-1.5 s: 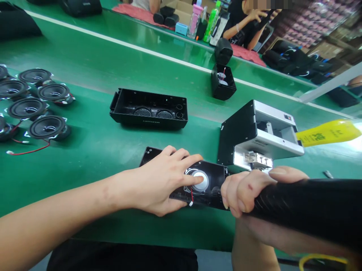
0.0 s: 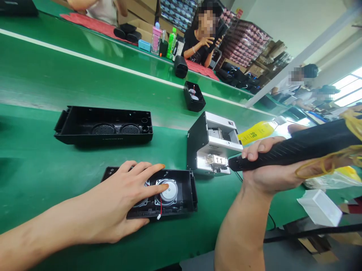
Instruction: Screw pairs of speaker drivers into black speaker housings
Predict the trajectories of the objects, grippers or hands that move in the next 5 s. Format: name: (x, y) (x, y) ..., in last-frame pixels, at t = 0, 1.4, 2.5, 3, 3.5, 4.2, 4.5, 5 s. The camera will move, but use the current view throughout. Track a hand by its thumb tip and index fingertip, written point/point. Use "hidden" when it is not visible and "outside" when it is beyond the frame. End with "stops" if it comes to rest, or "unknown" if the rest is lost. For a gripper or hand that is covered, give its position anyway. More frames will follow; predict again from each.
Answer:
black electric screwdriver: (303, 147) (186, 200) (166, 219) (196, 222) (307, 170) (316, 142) (315, 143) (279, 161)
left hand: (143, 210)/(168, 189) (147, 220)/(167, 190) (148, 219)/(165, 190) (145, 222)/(164, 192) (147, 215)/(167, 190) (147, 216)/(168, 191) (146, 216)/(167, 191) (132, 226)/(153, 191)
right hand: (344, 156)/(284, 134) (200, 195)/(191, 155) (174, 209)/(159, 196) (193, 154)/(185, 148) outside/(333, 139) (353, 154)/(285, 131) (352, 152)/(277, 135) unknown

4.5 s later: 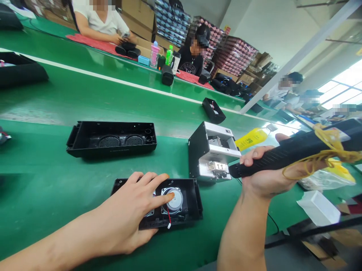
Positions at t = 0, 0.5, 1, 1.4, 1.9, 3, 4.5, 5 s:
black electric screwdriver: (300, 151) (271, 167) (221, 197) (212, 202) (186, 206) (181, 224) (327, 149) (320, 156)
left hand: (155, 225)/(173, 199) (143, 235)/(161, 199) (159, 214)/(159, 210) (161, 219)/(161, 212) (129, 249)/(151, 197) (129, 235)/(151, 199) (121, 228)/(141, 197) (116, 234)/(140, 196)

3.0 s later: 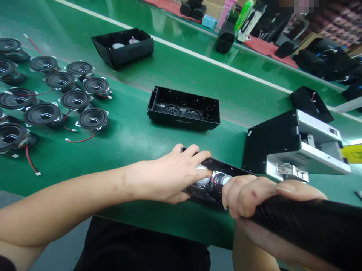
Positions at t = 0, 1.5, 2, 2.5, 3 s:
left hand: (187, 195)/(208, 175) (179, 186)/(198, 169) (174, 189)/(198, 168) (180, 194)/(200, 173) (184, 198)/(201, 175)

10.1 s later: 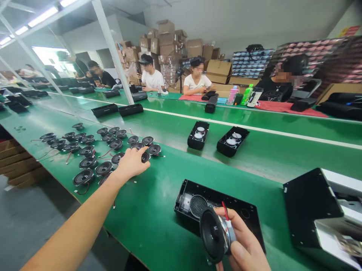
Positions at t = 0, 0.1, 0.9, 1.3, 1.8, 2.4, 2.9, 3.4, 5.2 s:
round speaker driver with wires: hidden (219, 233) (263, 211) (239, 204) (230, 216) (224, 217) (227, 219) (229, 220) (272, 263)
round speaker driver with wires: (145, 156) (145, 161) (156, 238) (194, 198) (201, 203) (201, 204) (202, 203) (203, 202) (242, 239)
left hand: (151, 160)/(147, 151) (150, 166)/(149, 154) (148, 242)/(162, 228) (189, 205)/(195, 189) (195, 211)/(204, 197) (197, 215)/(203, 202) (201, 207)/(207, 200) (202, 206)/(206, 200) (207, 219)/(229, 213)

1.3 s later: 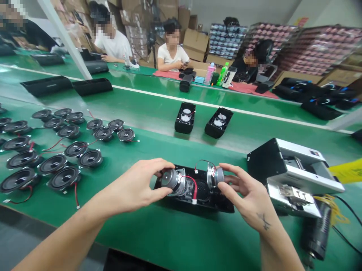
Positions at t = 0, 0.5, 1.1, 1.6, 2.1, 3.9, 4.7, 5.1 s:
black electric screwdriver: (318, 228) (318, 228) (318, 228) (318, 228) (318, 228) (352, 229) hidden hidden
black speaker housing: (195, 190) (195, 190) (195, 190) (195, 190) (195, 190) (199, 183) (237, 215) (237, 215)
round speaker driver with wires: (215, 177) (207, 189) (202, 190) (204, 191) (206, 192) (238, 218) stops
round speaker driver with wires: (173, 181) (181, 183) (181, 184) (182, 183) (183, 182) (217, 207) stops
left hand: (169, 188)/(174, 171) (175, 191)/(184, 177) (177, 194)/(183, 182) (181, 187)/(187, 179) (182, 185)/(186, 179) (187, 196)/(207, 187) (207, 215)/(234, 211) (213, 222)/(245, 219)
right hand: (219, 182)/(218, 168) (212, 190)/(209, 176) (204, 195)/(201, 179) (208, 191)/(203, 181) (207, 190)/(203, 182) (331, 215)/(330, 217) unknown

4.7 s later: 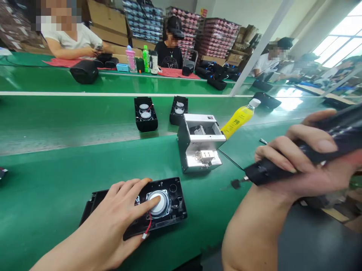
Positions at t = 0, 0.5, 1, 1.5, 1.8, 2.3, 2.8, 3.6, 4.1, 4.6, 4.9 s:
black electric screwdriver: (311, 147) hidden hidden (203, 169) (194, 154) (189, 145) (188, 142) (189, 144) hidden hidden hidden
left hand: (134, 220)/(158, 200) (141, 223)/(167, 201) (142, 223)/(163, 201) (143, 229)/(162, 203) (145, 229)/(163, 203) (145, 229)/(162, 203) (147, 229)/(162, 204) (143, 226)/(162, 202) (141, 227)/(161, 203) (132, 226)/(157, 206) (131, 229)/(157, 208)
right hand: (357, 119)/(316, 109) (275, 125)/(251, 109) (276, 129)/(244, 107) (299, 101)/(207, 139) (219, 134)/(185, 128) (202, 139)/(175, 132) (195, 137)/(174, 140) (194, 166)/(168, 160) (336, 124)/(287, 100) (286, 124)/(244, 118) (289, 126)/(245, 114)

